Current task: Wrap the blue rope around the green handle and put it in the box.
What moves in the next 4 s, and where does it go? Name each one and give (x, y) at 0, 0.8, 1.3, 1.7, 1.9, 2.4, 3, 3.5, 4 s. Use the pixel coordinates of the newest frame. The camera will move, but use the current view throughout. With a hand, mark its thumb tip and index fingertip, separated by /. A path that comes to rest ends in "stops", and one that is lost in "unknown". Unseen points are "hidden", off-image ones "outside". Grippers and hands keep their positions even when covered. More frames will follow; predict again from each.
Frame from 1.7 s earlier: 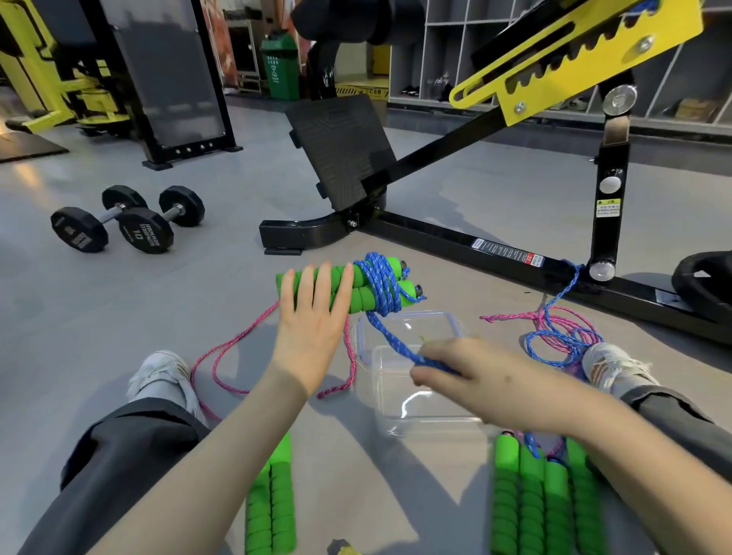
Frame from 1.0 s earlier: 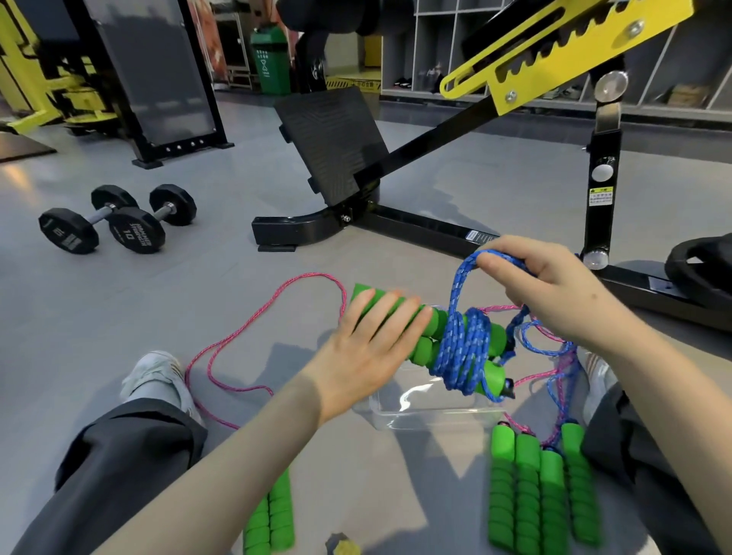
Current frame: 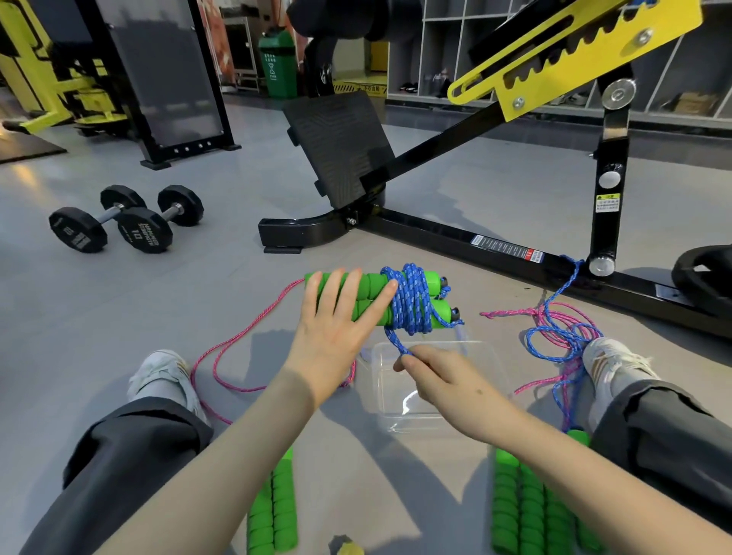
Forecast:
blue jump rope with green handles: (387, 299) (417, 314) (448, 343) (431, 332) (425, 321) (430, 323) (421, 318) (424, 319) (416, 311)
left hand: (332, 307)/(380, 270) (369, 312)/(411, 284) (406, 326)/(457, 321) (379, 316)/(431, 301) (372, 310)/(422, 290) (377, 312)/(428, 294) (374, 306)/(416, 289) (379, 310)/(421, 293) (371, 308)/(412, 288)
right hand: (400, 352)/(399, 376) (456, 305)/(447, 303) (465, 296)/(462, 294) (471, 302)/(465, 305) (472, 296)/(470, 294) (469, 292)/(469, 291) (459, 291)/(468, 319) (459, 294)/(466, 310) (463, 307)/(458, 306)

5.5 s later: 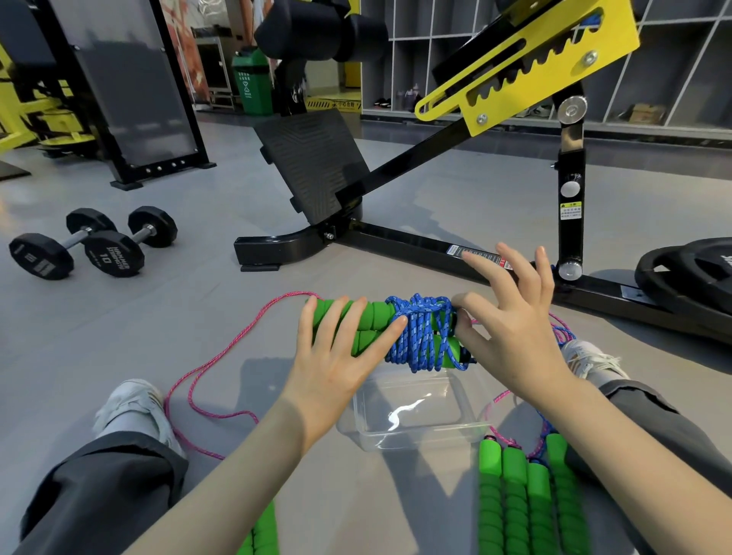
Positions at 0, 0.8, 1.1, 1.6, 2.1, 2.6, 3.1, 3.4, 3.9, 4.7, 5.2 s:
blue jump rope with green handles: (395, 331) (403, 343) (406, 346) (404, 347) (424, 374) (414, 378) (413, 372) (413, 374) (404, 375) (391, 431) (391, 431)
clear plastic box: (416, 409) (416, 409) (416, 409) (416, 409) (416, 409) (416, 409) (416, 409) (416, 409) (411, 405) (395, 425) (401, 430)
left hand: (337, 329)/(386, 303) (355, 337)/(396, 315) (363, 337)/(384, 314) (363, 358)/(383, 329) (376, 432)/(406, 378) (394, 404)/(406, 366) (388, 397)/(405, 364) (398, 402)/(404, 369) (380, 384)/(388, 348) (361, 411)/(359, 374) (358, 463)/(354, 440)
right hand: (465, 303)/(462, 304) (429, 307)/(440, 332) (432, 314)/(442, 329) (413, 370)/(428, 325) (441, 395)/(435, 361) (445, 429)/(425, 399) (421, 405)/(416, 375) (418, 416)/(418, 382) (410, 402)/(410, 377) (418, 407)/(427, 400) (457, 436)/(439, 383)

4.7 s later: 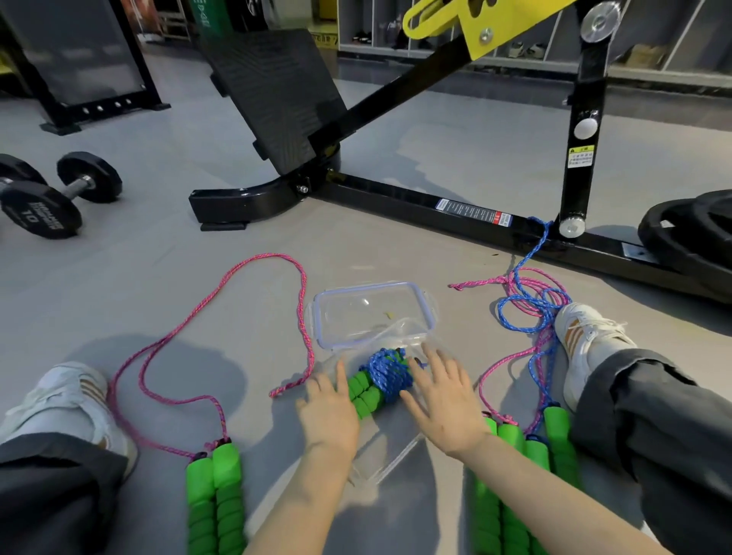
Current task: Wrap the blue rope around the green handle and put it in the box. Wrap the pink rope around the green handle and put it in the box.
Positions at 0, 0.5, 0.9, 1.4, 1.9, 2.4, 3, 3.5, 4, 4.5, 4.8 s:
pink jump rope with green handles: (215, 506) (215, 506) (215, 506) (215, 506) (215, 506) (234, 499) (238, 518) (239, 529) (232, 427) (296, 311) (319, 303)
clear plastic box: (380, 406) (387, 411) (363, 409) (370, 395) (385, 391) stops
left hand: (341, 393)/(338, 350) (337, 457)/(333, 429) (341, 448)/(323, 429) (352, 518)/(355, 432) (325, 488)/(315, 432) (246, 537)/(235, 480) (245, 554)/(243, 523) outside/(241, 500) (188, 461)/(213, 397) (220, 328)/(284, 276) (247, 333)/(320, 274)
right hand: (406, 388)/(416, 378) (450, 418)/(430, 359) (406, 403)/(403, 390) (450, 485)/(408, 422) (401, 458)/(393, 406) (299, 531)/(280, 483) (273, 497)/(236, 460) (279, 503)/(237, 468) (296, 440)/(245, 374) (389, 299)/(328, 247) (425, 310)/(366, 225)

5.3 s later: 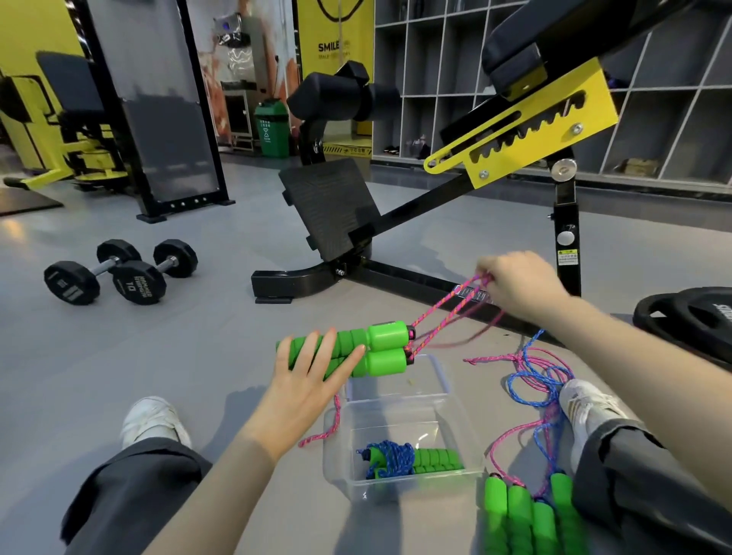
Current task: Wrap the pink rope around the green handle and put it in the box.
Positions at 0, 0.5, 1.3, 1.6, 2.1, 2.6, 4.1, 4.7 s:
pink jump rope with green handles: (349, 351) (312, 315) (325, 329) (351, 345) (356, 360) (393, 280) (375, 317) (366, 324)
left hand: (306, 376)/(350, 337) (271, 347)/(305, 304) (292, 343)/(316, 317) (317, 362)/(343, 336) (322, 376)/(350, 350) (348, 295)/(382, 261) (325, 332)/(364, 296) (324, 335)/(378, 310)
right hand: (490, 271)/(480, 272) (562, 77)/(564, 73) (457, 348)/(428, 331) (465, 388)/(450, 378) (456, 404)/(453, 403) (575, 282)/(580, 281) (481, 309)/(437, 347) (426, 367)/(423, 391)

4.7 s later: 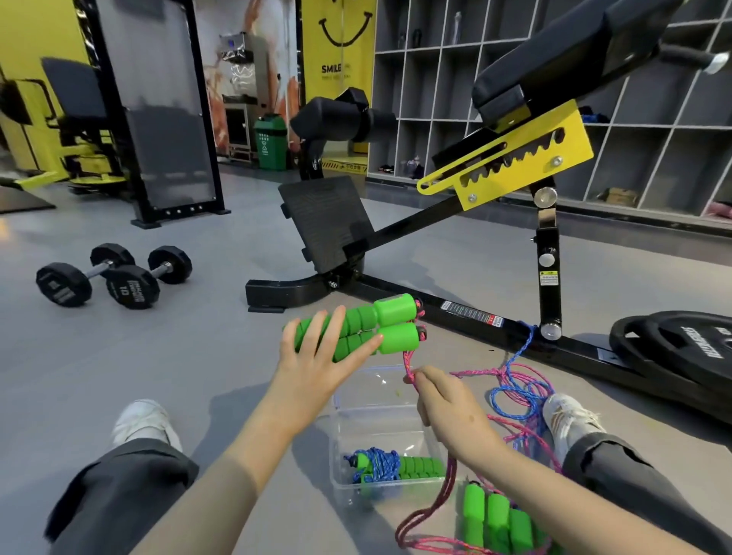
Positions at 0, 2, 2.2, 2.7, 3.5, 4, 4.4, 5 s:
pink jump rope with green handles: (360, 330) (416, 354) (410, 360) (364, 338) (374, 351) (416, 366) (407, 352) (381, 350)
left hand: (320, 340)/(371, 319) (378, 351)/(393, 327) (368, 357)/(389, 333) (323, 348)/(345, 317) (344, 353)/(363, 330) (373, 366)/(396, 339) (372, 351)/(390, 331) (352, 351)/(371, 331)
right hand: (413, 373)/(410, 395) (440, 379)/(438, 381) (457, 320)/(465, 342) (478, 412)/(456, 387) (402, 372)/(428, 379) (408, 295)/(432, 323) (425, 367)/(424, 382) (435, 388)/(451, 399)

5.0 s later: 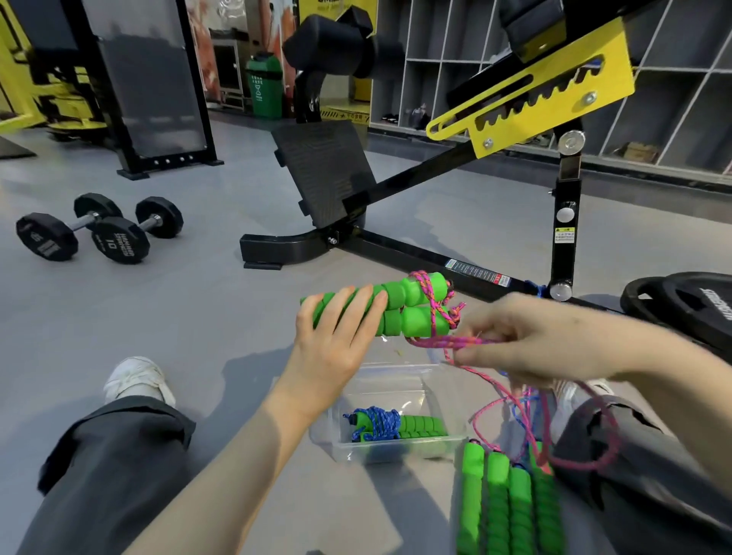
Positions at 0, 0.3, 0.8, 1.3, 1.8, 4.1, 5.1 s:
pink jump rope with green handles: (387, 309) (392, 311) (435, 335) (418, 296) (373, 281) (420, 311) (373, 302)
left hand: (353, 310)/(374, 288) (353, 310)/(378, 291) (401, 327)/(423, 309) (375, 301)/(395, 274) (334, 287)/(354, 259) (396, 307)/(436, 293) (331, 307)/(385, 277)
right hand: (449, 353)/(466, 365) (485, 297)/(488, 307) (461, 241)/(452, 254) (430, 315)/(447, 327) (396, 369)/(382, 349) (425, 335)/(436, 357) (464, 357)/(479, 378)

